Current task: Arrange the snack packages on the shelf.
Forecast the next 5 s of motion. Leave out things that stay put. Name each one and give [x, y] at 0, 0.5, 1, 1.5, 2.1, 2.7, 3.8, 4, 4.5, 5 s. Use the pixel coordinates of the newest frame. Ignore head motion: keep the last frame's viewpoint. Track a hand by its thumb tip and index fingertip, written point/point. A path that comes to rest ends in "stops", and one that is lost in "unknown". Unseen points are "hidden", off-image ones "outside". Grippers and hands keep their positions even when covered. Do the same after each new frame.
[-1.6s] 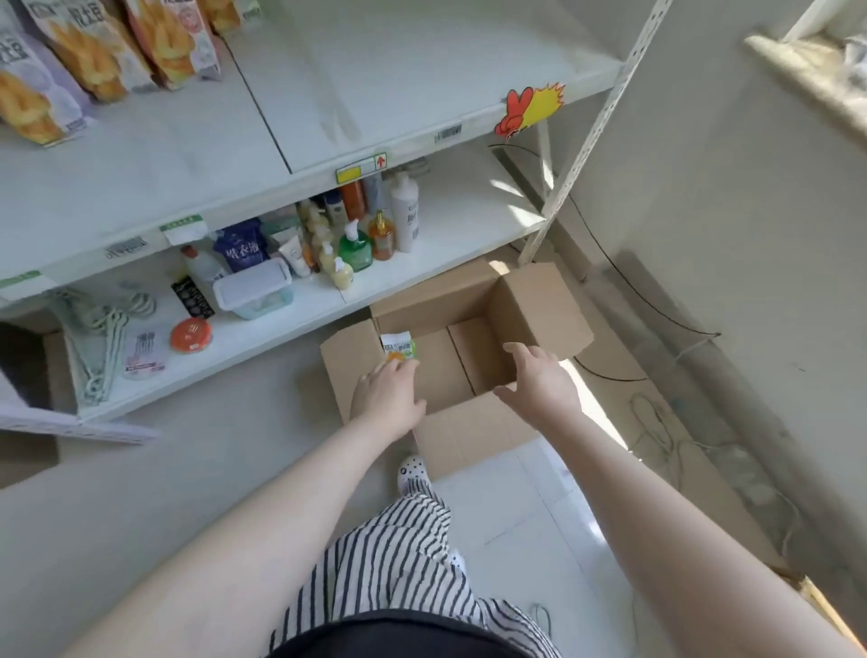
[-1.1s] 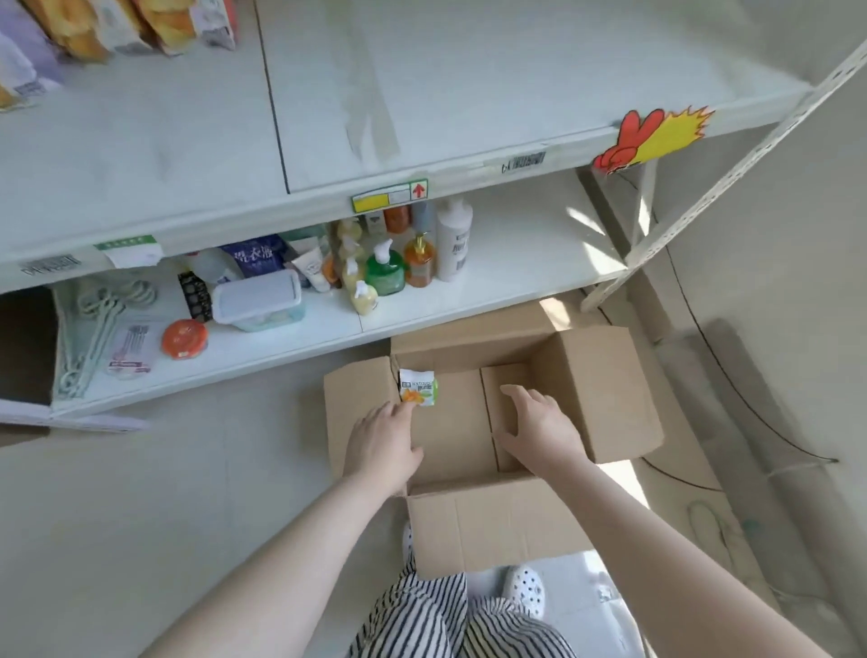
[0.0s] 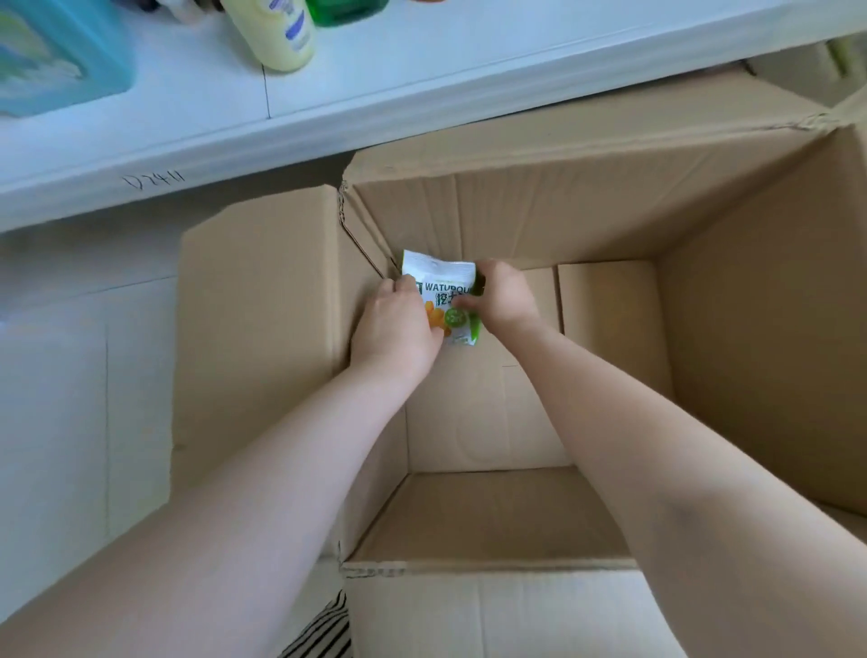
green and white Watudou snack bag: [442, 301] [866, 76] hidden hidden hidden hidden hidden hidden hidden hidden
left hand: [437, 322]/[413, 288] outside/[694, 2] unknown
right hand: [456, 303]/[461, 281] outside unknown

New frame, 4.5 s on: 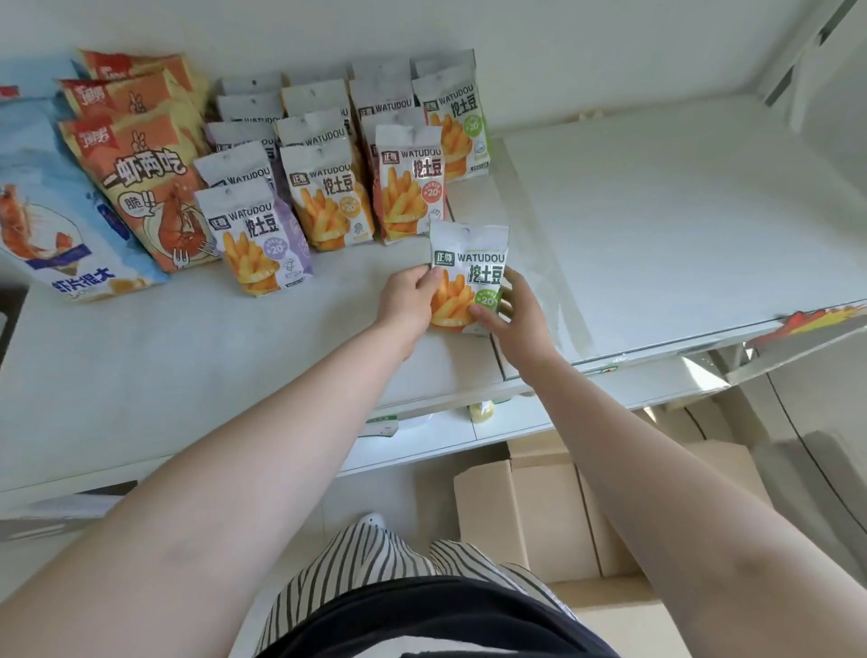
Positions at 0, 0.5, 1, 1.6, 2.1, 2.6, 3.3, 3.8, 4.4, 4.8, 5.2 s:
green and white Watudou snack bag: [467, 278] [503, 247] [490, 184] [465, 161] stops
red and white Watudou snack bag: [410, 185] [410, 185] [410, 185] [410, 185] [410, 185] [410, 185] [410, 185] [410, 185] [410, 185] [413, 209] [404, 185]
left hand: [441, 266]/[448, 286] [495, 204]/[493, 188] [483, 133]/[488, 130] [451, 114]/[448, 106] [452, 122]/[446, 107] [467, 96]/[453, 77] [460, 153]/[442, 99] [483, 161]/[452, 91] [475, 168]/[448, 98] [397, 128]/[377, 102] [366, 105]/[374, 95]
right hand: [471, 311]/[492, 273] [509, 269]/[524, 227] [484, 204]/[502, 171] [459, 176]/[473, 154] [460, 181]/[474, 153] [483, 177]/[514, 138] [521, 149]/[544, 114] [509, 120]/[510, 107] [504, 110]/[502, 111] [416, 237]/[436, 218] [397, 222]/[429, 197]

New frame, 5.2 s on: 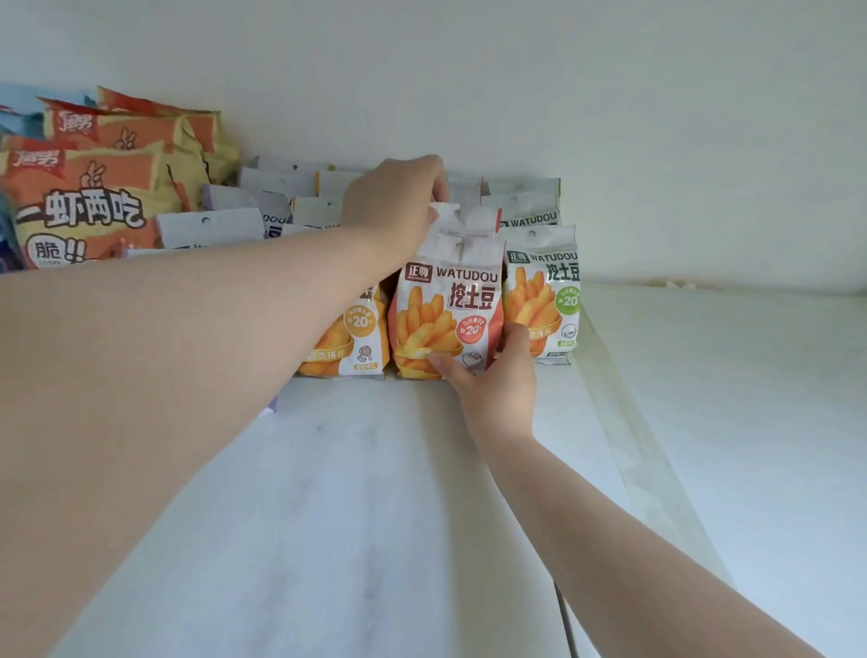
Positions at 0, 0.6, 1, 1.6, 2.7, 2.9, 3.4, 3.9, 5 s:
red and white Watudou snack bag: [448, 309] [441, 312] [453, 322] [456, 323] [453, 339] [450, 337] [445, 334] [466, 355] [473, 341]
left hand: [422, 199]/[435, 190] [471, 246]/[444, 235] [484, 269]/[462, 194] [472, 353]/[477, 215] [469, 355]/[471, 236] [451, 382]/[464, 252] [451, 372]/[479, 240] [477, 373]/[426, 260] [460, 382]/[429, 249]
right hand: [427, 357]/[480, 333] [441, 353]/[475, 325] [539, 334]/[596, 314] [516, 327]/[552, 292] [522, 330]/[590, 286] [520, 347]/[562, 327] [464, 362]/[485, 348] [503, 373]/[503, 350] [478, 400]/[492, 314]

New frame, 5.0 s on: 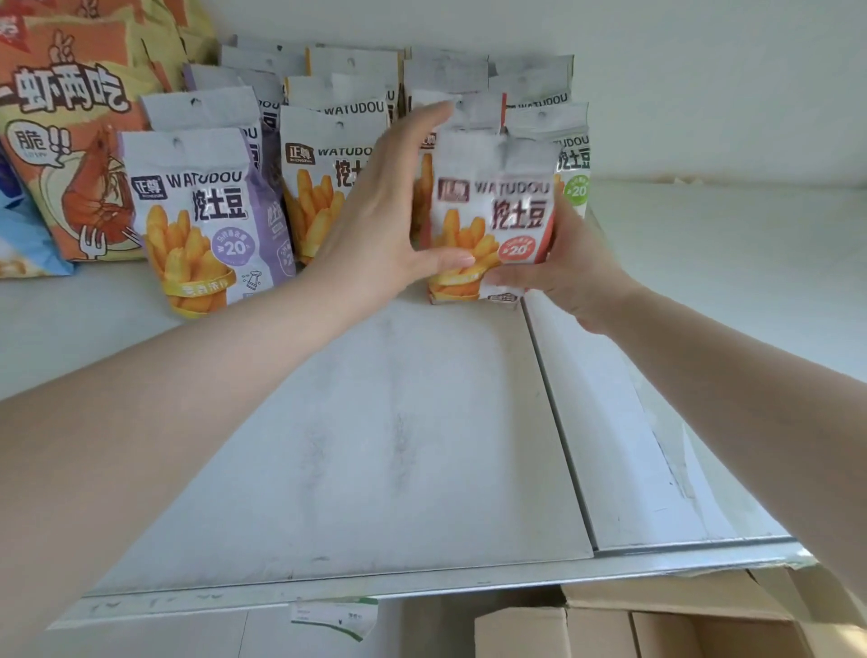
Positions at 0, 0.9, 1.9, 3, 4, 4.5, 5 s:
red and white Watudou snack bag: [488, 220] [459, 219] stops
left hand: [474, 263]/[441, 122] [459, 223]/[445, 127] [452, 221]/[461, 95] [328, 202]/[322, 87] [206, 303]/[104, 131] [246, 306]/[79, 160] [98, 223]/[10, 144]
right hand: [490, 286]/[502, 201] [457, 265]/[500, 218] [447, 255]/[506, 207] [347, 243]/[365, 269] [213, 242]/[272, 244] [105, 42]/outside [18, 21]/outside

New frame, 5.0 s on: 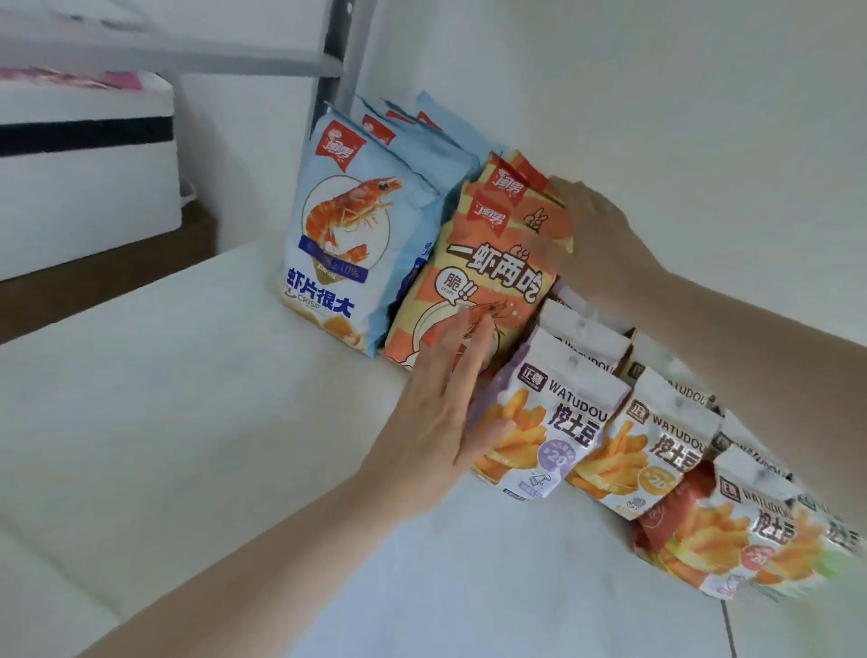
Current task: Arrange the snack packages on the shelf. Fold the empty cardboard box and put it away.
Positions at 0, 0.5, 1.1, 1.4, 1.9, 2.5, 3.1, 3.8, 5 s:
left hand: [512, 415]/[487, 322] [436, 349]/[462, 281] [382, 284]/[320, 189] [382, 286]/[318, 162] [362, 282]/[310, 175] [259, 423]/[284, 335] outside unknown
right hand: [522, 232]/[555, 173] [481, 221]/[504, 170] [442, 158]/[463, 99] [341, 158]/[340, 100] [344, 157]/[366, 99] [444, 372]/[479, 308] outside unknown

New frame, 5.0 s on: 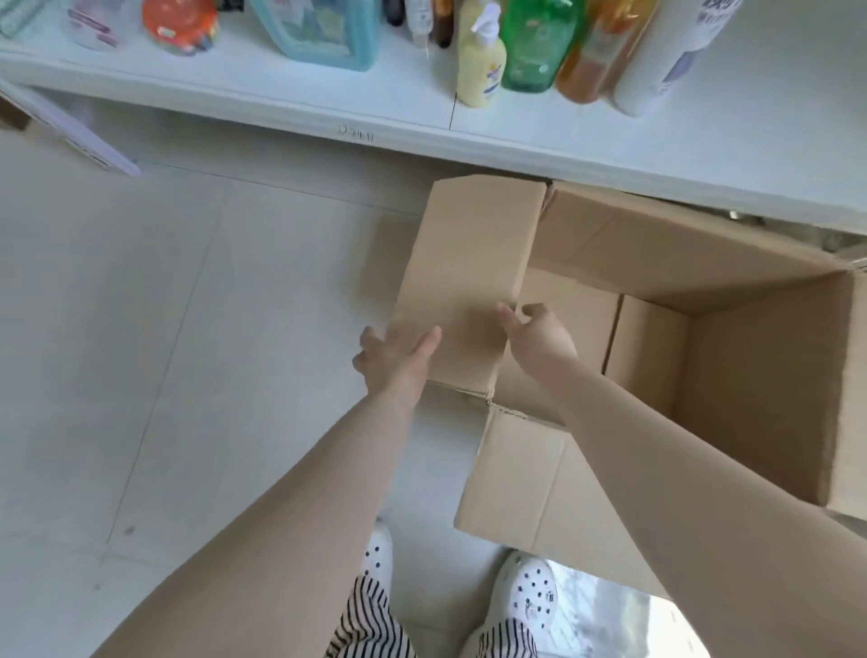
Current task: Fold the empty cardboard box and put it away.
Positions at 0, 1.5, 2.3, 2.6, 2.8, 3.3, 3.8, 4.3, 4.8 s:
brown cardboard box: [650, 373] [578, 382] [571, 381] [578, 400] [578, 400] [578, 400] [585, 391] [601, 392] [551, 375]
left hand: [434, 326]/[368, 327] [454, 407]/[378, 374] [456, 409]/[386, 365] [619, 430]/[558, 361] [760, 450]/[684, 384] [756, 436]/[688, 412] [744, 433]/[694, 423] [643, 405]/[600, 384] [589, 402]/[524, 338]
right hand: [502, 301]/[522, 311] [502, 348]/[508, 367] [542, 365]/[543, 381] [774, 418]/[766, 432] outside outside outside [813, 430]/[776, 415] [644, 426]/[704, 402]

